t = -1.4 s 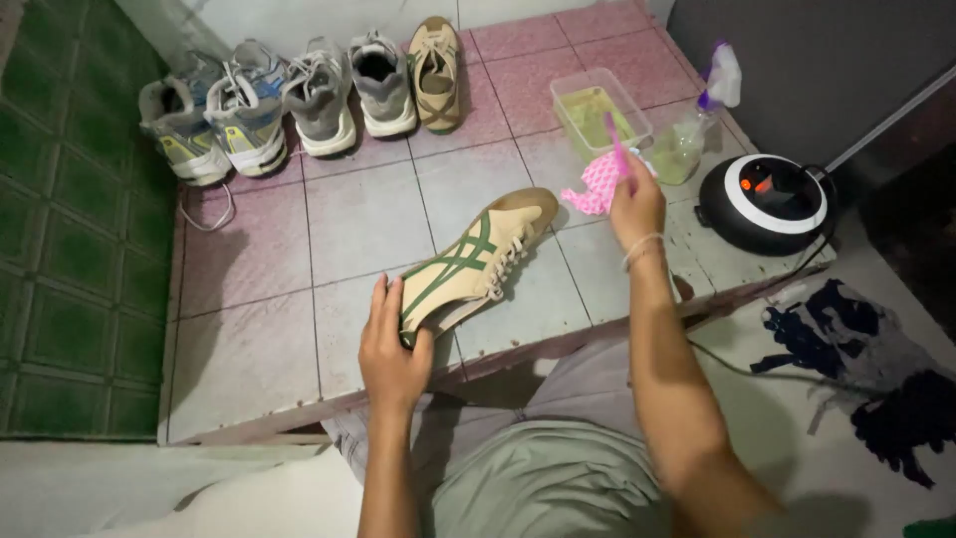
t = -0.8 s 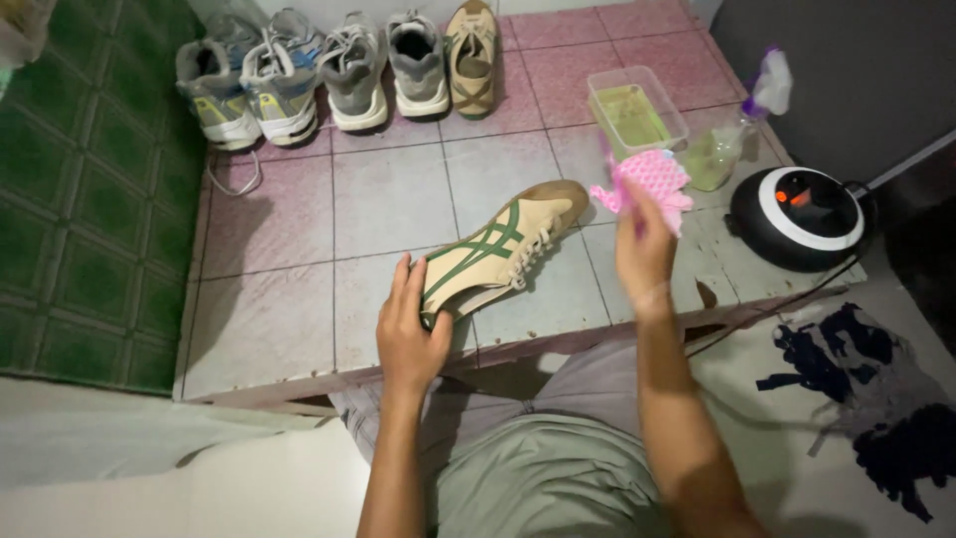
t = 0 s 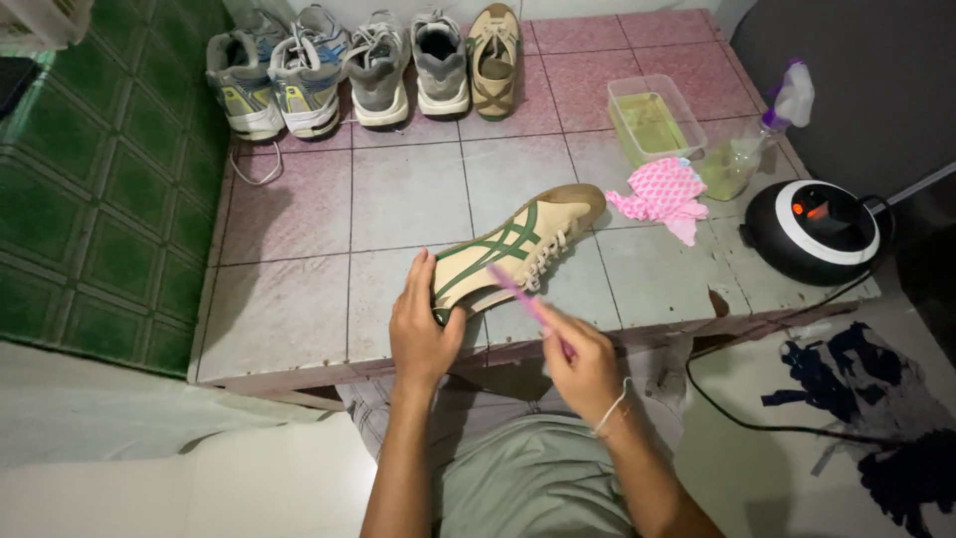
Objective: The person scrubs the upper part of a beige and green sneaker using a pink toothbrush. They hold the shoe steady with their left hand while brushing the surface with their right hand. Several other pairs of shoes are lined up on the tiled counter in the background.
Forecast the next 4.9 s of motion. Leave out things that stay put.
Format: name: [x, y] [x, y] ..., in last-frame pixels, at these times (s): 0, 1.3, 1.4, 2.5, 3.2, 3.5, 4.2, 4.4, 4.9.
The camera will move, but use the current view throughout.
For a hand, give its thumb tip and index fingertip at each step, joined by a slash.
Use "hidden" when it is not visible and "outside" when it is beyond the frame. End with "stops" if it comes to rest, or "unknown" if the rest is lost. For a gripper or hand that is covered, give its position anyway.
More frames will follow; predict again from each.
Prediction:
beige sneaker with green stripes: [512, 251] [510, 252] [512, 247] [520, 253] [524, 266] stops
pink toothbrush: [530, 306] [569, 264] [588, 247] [526, 311] [518, 306] [506, 321] [570, 286] [583, 276] [691, 149]
left hand: [455, 308]/[432, 256] [452, 309]/[434, 256] [450, 312]/[431, 257] [463, 313]/[437, 255] [476, 324]/[430, 251] [477, 323]/[424, 251] [479, 321]/[472, 266] [479, 321]/[482, 272] [479, 321]/[484, 281]
right hand: [548, 336]/[533, 308] [581, 285]/[570, 262] [597, 268]/[591, 243] [548, 337]/[529, 307] [542, 334]/[525, 305] [530, 344]/[510, 320] [597, 321]/[578, 294] [606, 308]/[591, 278] [689, 170]/[691, 140]

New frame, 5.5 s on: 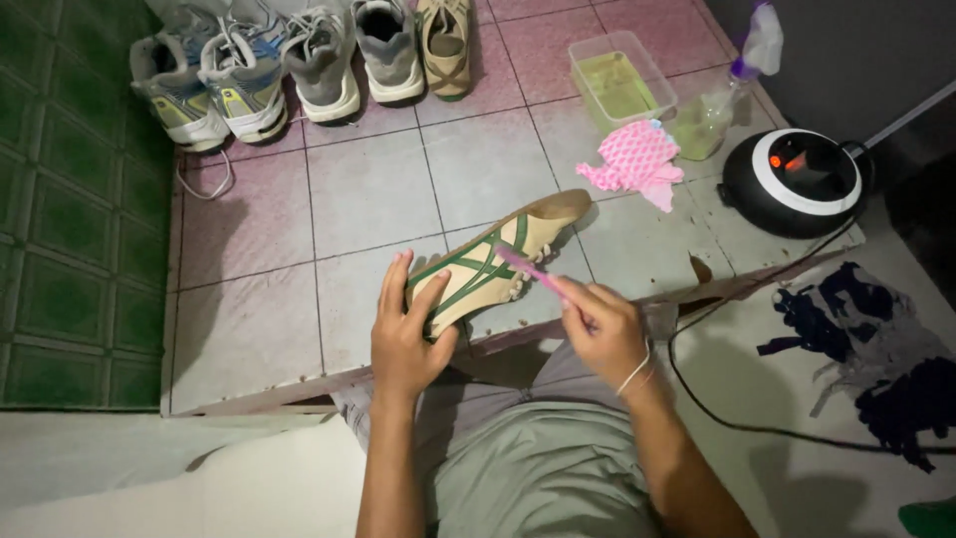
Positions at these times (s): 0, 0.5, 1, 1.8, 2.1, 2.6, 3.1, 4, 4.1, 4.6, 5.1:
beige sneaker with green stripes: [491, 262] [491, 262] [480, 252] stops
pink toothbrush: [544, 281] [563, 261] [637, 177] [582, 232] [550, 262] [546, 261] [549, 268] [614, 225] [595, 229] [573, 233] [579, 239]
left hand: [449, 317]/[447, 275] [436, 317]/[442, 271] [425, 308]/[406, 260] [420, 317]/[410, 264] [420, 316]/[408, 263] [421, 317]/[412, 263] [419, 318]/[410, 264] [426, 304]/[400, 256] [425, 302]/[406, 259] [424, 310]/[411, 266] [420, 314]/[410, 265]
right hand: [565, 304]/[549, 279] [578, 287]/[566, 259] [644, 199]/[645, 174] [585, 249]/[574, 229] [575, 288]/[558, 265] [568, 284]/[552, 262] [565, 291]/[551, 269] [632, 259]/[620, 243] [615, 261]/[607, 234] [588, 261]/[583, 233] [589, 264]/[584, 237]

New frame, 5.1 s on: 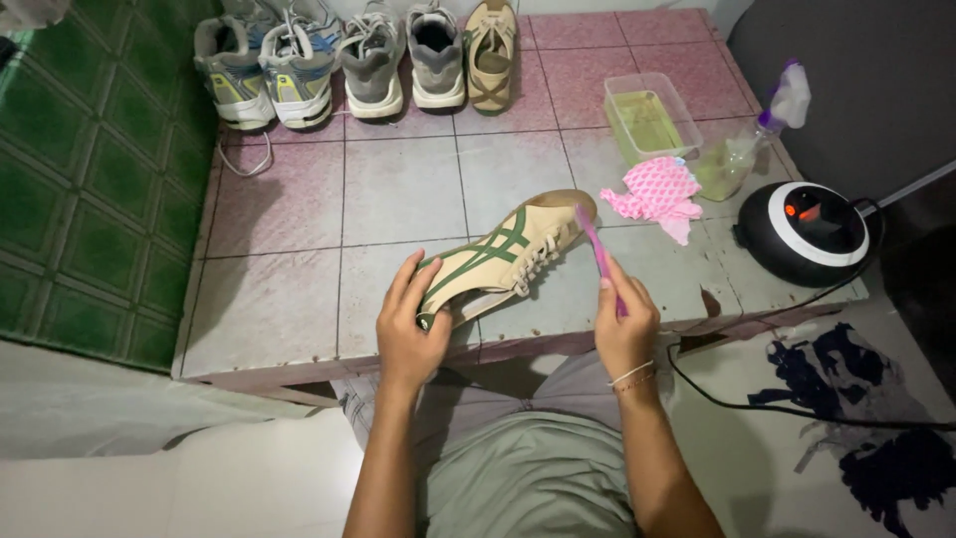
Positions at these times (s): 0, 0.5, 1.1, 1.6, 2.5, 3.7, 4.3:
beige sneaker with green stripes: [503, 256] [506, 256] [507, 261] [513, 278] [507, 290] stops
pink toothbrush: [599, 257] [668, 152] [668, 152] [676, 153] [503, 322] [500, 327] [552, 308]
left hand: [440, 308]/[437, 260] [439, 312]/[440, 262] [448, 316]/[447, 277] [454, 325]/[476, 297] [442, 331]/[403, 298] [452, 353]/[415, 292] [455, 355]/[410, 310]
right hand: [606, 282]/[605, 255] [668, 185]/[673, 158] [670, 178]/[669, 154] [678, 186]/[681, 152] [533, 357]/[518, 321] [530, 361]/[513, 325] [570, 348]/[556, 313]

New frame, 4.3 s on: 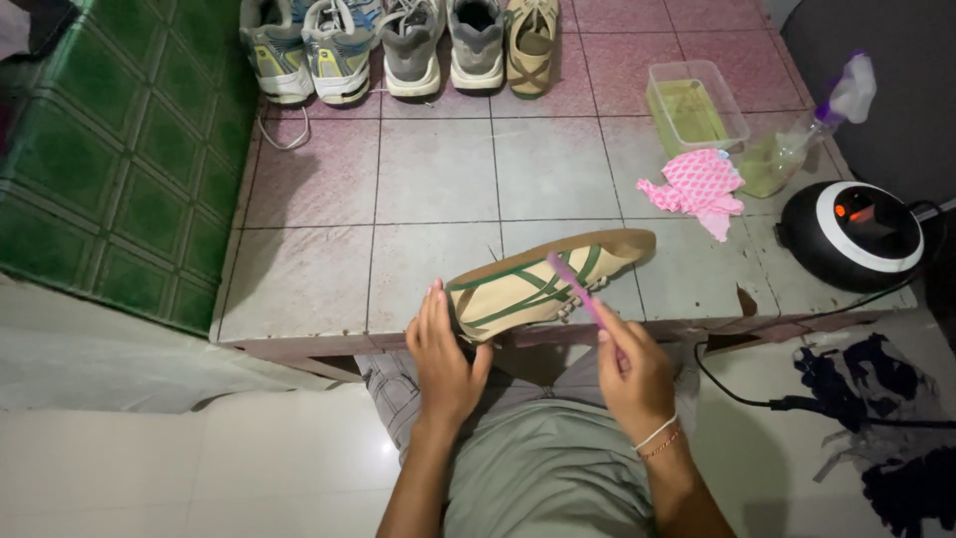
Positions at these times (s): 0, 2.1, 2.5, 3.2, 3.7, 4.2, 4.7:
beige sneaker with green stripes: [544, 282] [531, 273] stops
pink toothbrush: [586, 299] [636, 229] [635, 226] [635, 227] [728, 134] [708, 139] [666, 223]
left hand: [483, 339]/[442, 292] [633, 508]/[694, 522] [465, 348]/[466, 352] [458, 294]/[445, 285] [455, 307]/[447, 293] stops
right hand: [601, 340]/[589, 304] [599, 255]/[636, 232] [602, 254]/[636, 228] [607, 254]/[640, 232] [719, 168]/[722, 138] [713, 160]/[713, 139] [662, 246]/[658, 215]

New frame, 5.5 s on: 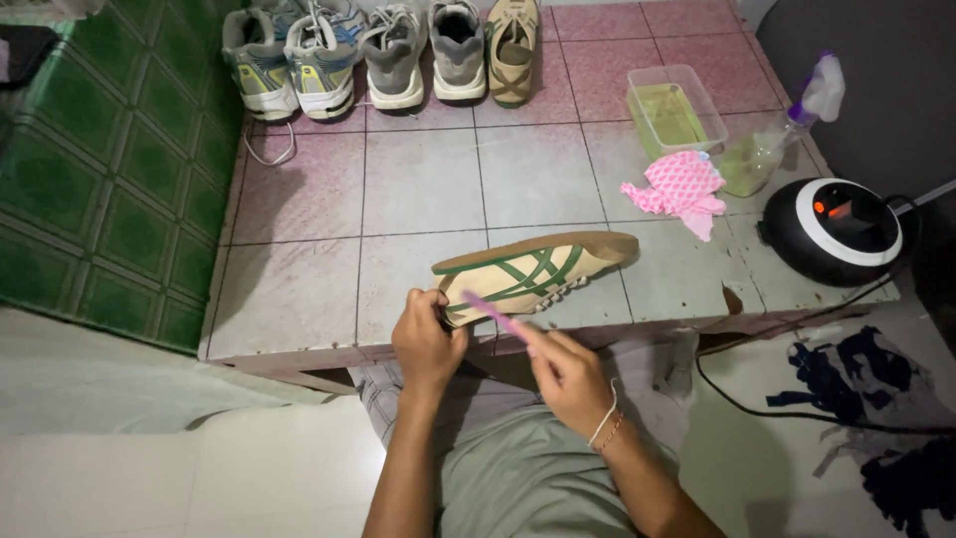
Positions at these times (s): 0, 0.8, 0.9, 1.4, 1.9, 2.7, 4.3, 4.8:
pink toothbrush: [503, 321] [588, 287] [572, 303] [577, 305] [577, 305] [563, 304] [561, 280] [558, 278]
right hand: [544, 346]/[525, 319] [604, 329]/[591, 298] [601, 336]/[585, 306] [610, 338]/[596, 308] [607, 337]/[596, 312] [584, 336]/[573, 309] [580, 309]/[567, 281] [584, 311]/[570, 282]

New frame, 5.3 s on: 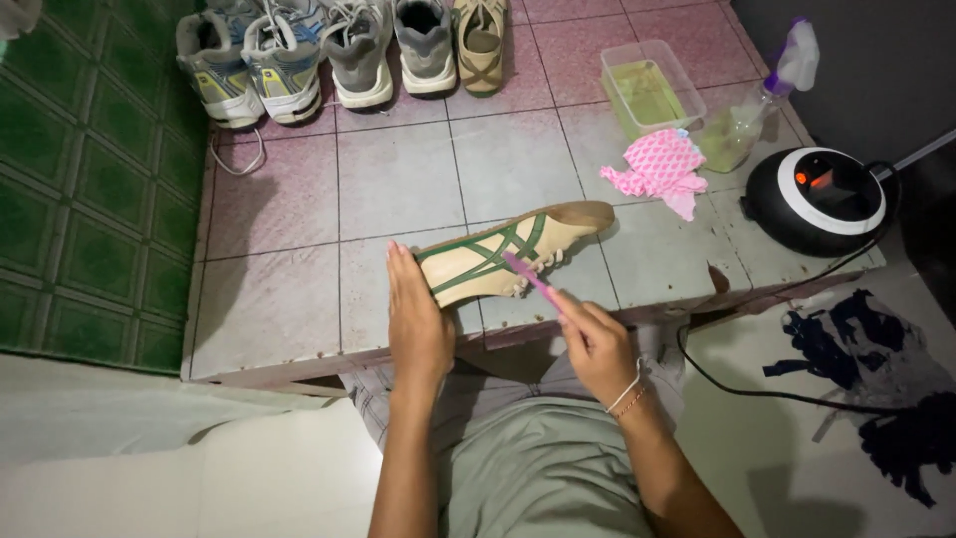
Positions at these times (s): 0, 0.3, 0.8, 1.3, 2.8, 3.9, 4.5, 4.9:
pink toothbrush: [538, 285] [531, 298] [674, 149] [682, 145] [574, 259] [583, 236] [574, 246] [589, 238]
left hand: [432, 318]/[403, 250] [432, 321]/[401, 250] [439, 318]/[444, 257] [446, 301]/[448, 259] [439, 302]/[423, 244] stops
right hand: [569, 317]/[555, 289] [566, 319]/[548, 293] [673, 178]/[679, 149] [678, 177]/[684, 149] [592, 288]/[582, 262] [597, 263]/[587, 239] [594, 269]/[584, 247] [604, 265]/[599, 241]

